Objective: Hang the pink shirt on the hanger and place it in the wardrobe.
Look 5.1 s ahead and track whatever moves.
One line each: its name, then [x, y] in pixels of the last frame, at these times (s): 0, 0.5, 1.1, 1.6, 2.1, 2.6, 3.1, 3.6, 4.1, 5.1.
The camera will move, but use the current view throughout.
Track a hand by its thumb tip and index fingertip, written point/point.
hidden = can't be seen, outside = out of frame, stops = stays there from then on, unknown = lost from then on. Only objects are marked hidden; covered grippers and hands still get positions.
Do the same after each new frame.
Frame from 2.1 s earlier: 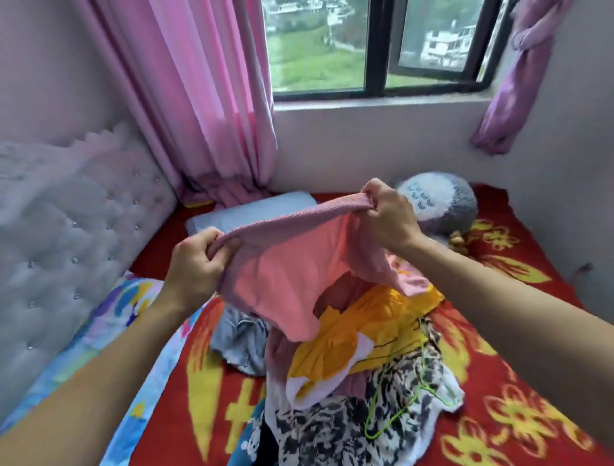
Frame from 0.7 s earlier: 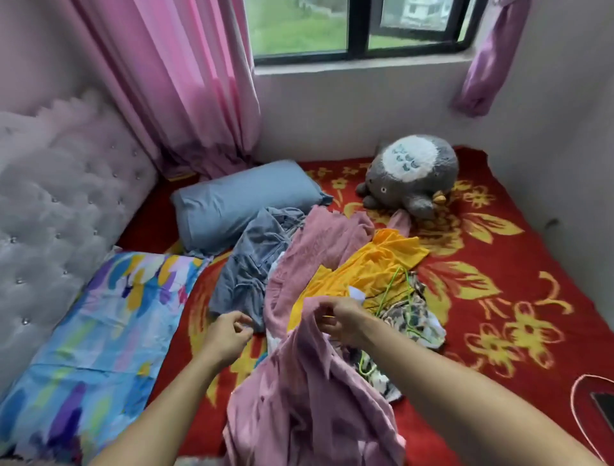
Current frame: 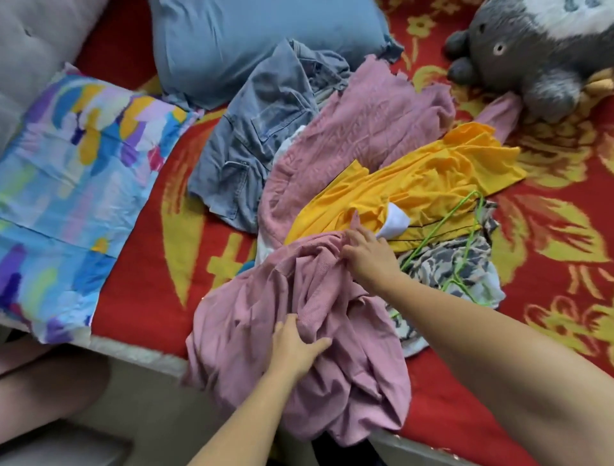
pink button-up shirt: [302, 336] [287, 345] hidden outside [283, 328] [302, 298] [305, 298] [291, 288] [270, 300] [252, 313]
green wire hanger: [451, 255] [451, 255] [451, 255] [451, 255] [451, 255] [444, 250] [462, 246] [343, 220] [292, 213] [284, 225]
left hand: [327, 338]/[302, 321] [183, 257]/[196, 234] unknown
right hand: [345, 259]/[341, 251] [344, 278]/[351, 259] unknown

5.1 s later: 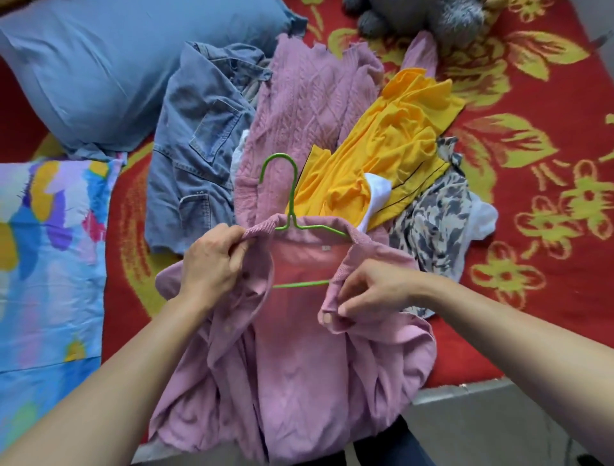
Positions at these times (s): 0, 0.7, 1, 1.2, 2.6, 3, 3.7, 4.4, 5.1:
green wire hanger: [296, 240] [275, 270] [281, 266] hidden hidden hidden hidden hidden hidden
left hand: [249, 238]/[245, 240] [210, 279]/[224, 267] [30, 300]/[100, 276] unknown
right hand: [344, 312]/[353, 314] [333, 262]/[311, 226] [425, 225]/[357, 172] unknown

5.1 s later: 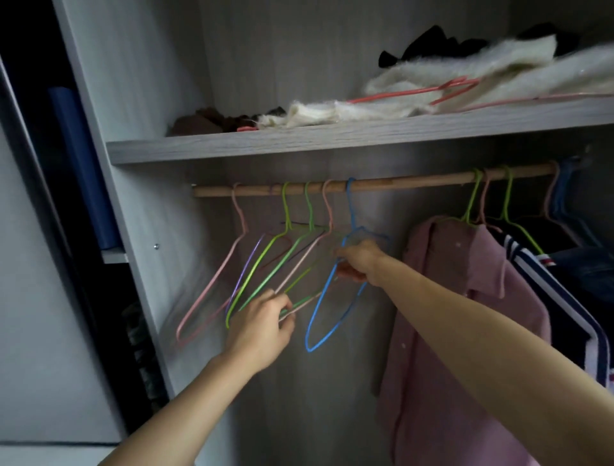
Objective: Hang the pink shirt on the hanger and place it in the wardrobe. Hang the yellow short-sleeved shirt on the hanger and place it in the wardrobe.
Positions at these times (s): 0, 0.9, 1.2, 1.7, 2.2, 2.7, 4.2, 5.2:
blue wire hanger: [345, 274] outside hidden hidden hidden hidden hidden hidden
pale pink wire hanger: [312, 264] [295, 334] hidden hidden hidden hidden hidden hidden
left hand: [294, 314]/[291, 313] outside outside unknown
right hand: [332, 254]/[338, 262] outside unknown

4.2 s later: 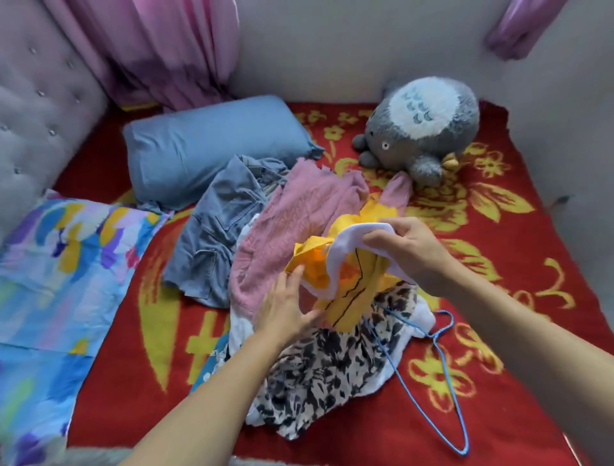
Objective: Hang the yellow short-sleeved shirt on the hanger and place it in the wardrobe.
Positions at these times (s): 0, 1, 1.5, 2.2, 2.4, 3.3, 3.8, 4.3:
blue wire hanger: [427, 370] [427, 370] [427, 370] [427, 336] [448, 296] [352, 320] [337, 278] [345, 300]
yellow short-sleeved shirt: [345, 264] [328, 336] [340, 353] [346, 345] [346, 340] [319, 345] [323, 345] [328, 349]
left hand: [323, 307]/[301, 261] [232, 222]/[246, 229] [286, 335]/[286, 337] [311, 309]/[314, 309] [312, 282]/[308, 293] [317, 270]/[322, 289] [306, 276]/[305, 280] [318, 302]/[294, 316]
right hand: [360, 239]/[365, 252] [509, 278]/[526, 271] [413, 388]/[404, 374] [438, 299]/[430, 308] [464, 266]/[459, 279] [352, 281]/[350, 302] [319, 344]/[325, 322] [415, 332]/[414, 333]

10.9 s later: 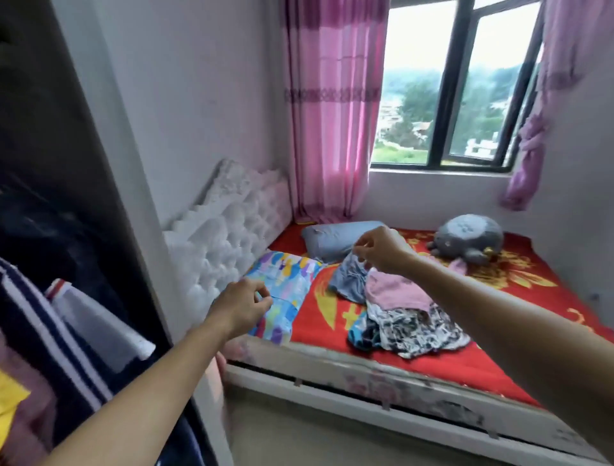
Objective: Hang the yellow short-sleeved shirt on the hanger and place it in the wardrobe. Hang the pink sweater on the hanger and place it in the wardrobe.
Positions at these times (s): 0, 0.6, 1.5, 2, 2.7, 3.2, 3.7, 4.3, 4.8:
pink cable-knit sweater: [398, 288] [398, 288] [398, 288] [406, 281] [425, 247] [423, 220] [401, 241] [351, 309] outside
left hand: [272, 299]/[269, 304] [369, 291]/[365, 293] [398, 285]/[397, 287] [401, 306]/[396, 300] [408, 225]/[403, 231] [421, 157]/[411, 164] [400, 186]/[389, 198] [360, 257]/[351, 274] unknown
right hand: [358, 253]/[359, 260] [464, 289]/[464, 294] [444, 295]/[444, 297] [423, 305]/[425, 307] [450, 231]/[452, 235] [458, 174]/[456, 167] [424, 190]/[422, 191] [359, 219]/[366, 220] [173, 439]/[215, 412]

